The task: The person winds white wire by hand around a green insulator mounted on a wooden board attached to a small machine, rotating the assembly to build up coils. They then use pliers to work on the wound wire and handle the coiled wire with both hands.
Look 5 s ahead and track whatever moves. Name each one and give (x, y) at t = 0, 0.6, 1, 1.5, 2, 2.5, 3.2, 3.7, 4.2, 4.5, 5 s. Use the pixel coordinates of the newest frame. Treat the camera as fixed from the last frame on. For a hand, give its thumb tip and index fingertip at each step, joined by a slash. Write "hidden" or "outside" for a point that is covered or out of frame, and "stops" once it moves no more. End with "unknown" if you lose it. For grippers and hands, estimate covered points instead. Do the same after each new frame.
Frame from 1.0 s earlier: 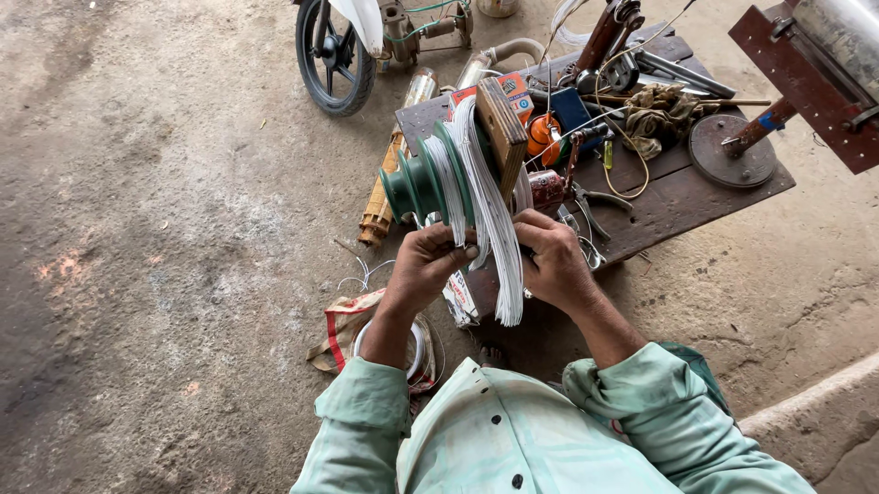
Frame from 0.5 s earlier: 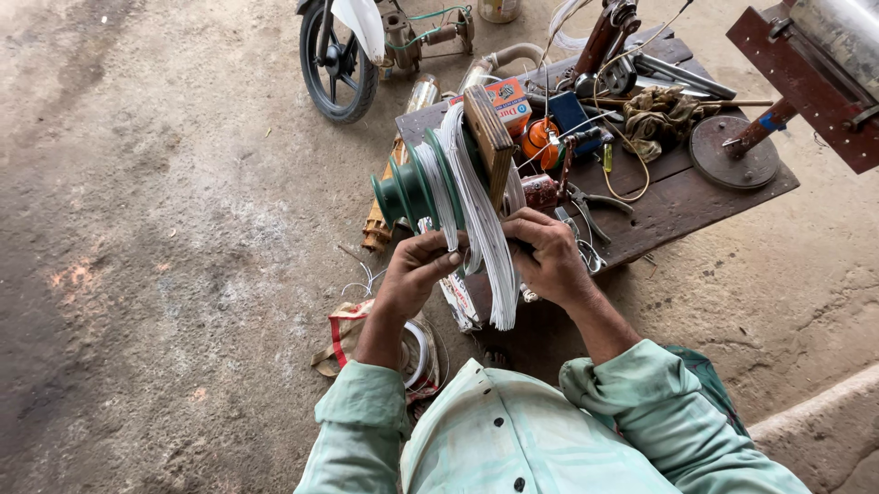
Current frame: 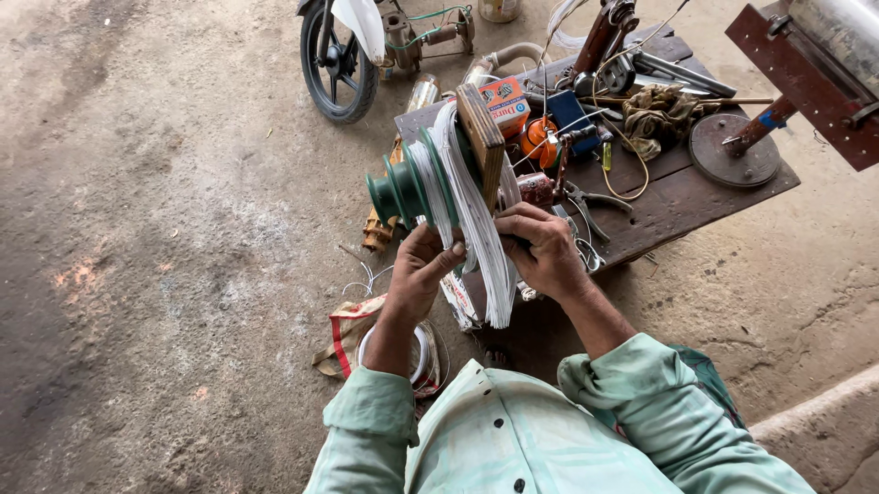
green stepped insulator on wooden board: (442, 172) (407, 192) (408, 184) (413, 183) (421, 182) (420, 184) (410, 191) (401, 196) (409, 192) (403, 190) (390, 196)
coil of white wire: (477, 220) (442, 223) (441, 216) (445, 217) (456, 221) (456, 226) (443, 230) (434, 235) (441, 231) (437, 226) (428, 232)
left hand: (459, 250)/(463, 233) (441, 263)/(441, 254) (444, 255)/(445, 243) (446, 261)/(453, 246) (449, 260)/(450, 256) (452, 257)/(455, 246) (443, 267)/(444, 253) (437, 270)/(433, 248) (440, 270)/(438, 251) (443, 266)/(441, 251) (430, 273)/(427, 256)
right hand: (496, 241)/(489, 226) (491, 265)/(485, 246) (481, 275)/(482, 258) (482, 271)/(481, 258) (487, 255)/(488, 244) (483, 237)/(478, 236) (479, 263)/(473, 246) (463, 253)/(458, 262) (485, 268)/(478, 247) (468, 255)/(466, 257) (602, 215)/(602, 221)

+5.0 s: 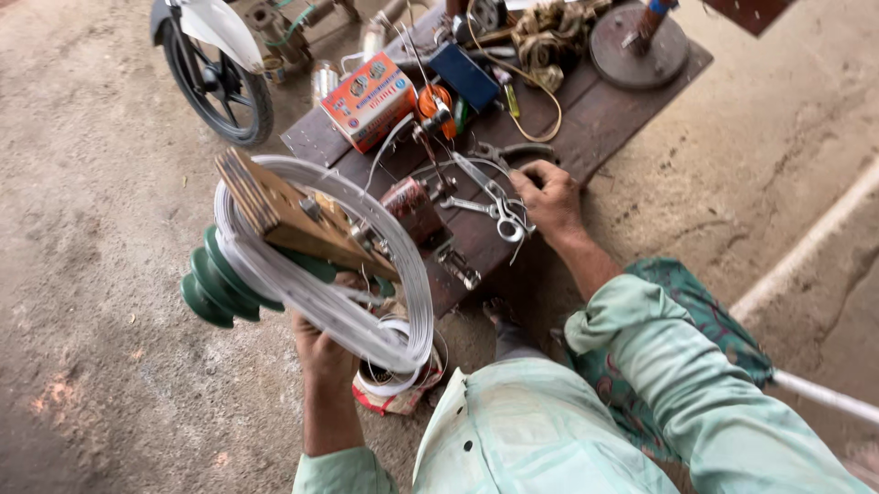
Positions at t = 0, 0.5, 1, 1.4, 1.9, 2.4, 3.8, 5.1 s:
green stepped insulator on wooden board: (266, 247) (253, 304) (280, 278) (281, 261) (291, 251) (300, 249) (294, 245) (292, 242)
coil of white wire: (327, 268) (313, 321) (342, 295) (344, 280) (354, 268) (359, 267) (360, 264) (353, 263)
silver open-ended wrench: (468, 206) (457, 211) (459, 207) (464, 188) (479, 154) (355, 194) (341, 190) (335, 195)
left hand: (343, 311)/(338, 292) (337, 335)/(327, 315) (335, 336)/(317, 309) (325, 328)/(299, 282) (339, 304)/(322, 264) (342, 298)/(318, 263) (340, 294)/(318, 260) (335, 289)/(309, 254)
right hand: (512, 174)/(516, 179) (480, 220)/(476, 210) (474, 233)/(469, 207) (465, 201)/(473, 198) (514, 168)/(508, 143) (375, 201)/(385, 180) (383, 183)/(376, 163) (363, 188)/(372, 172)

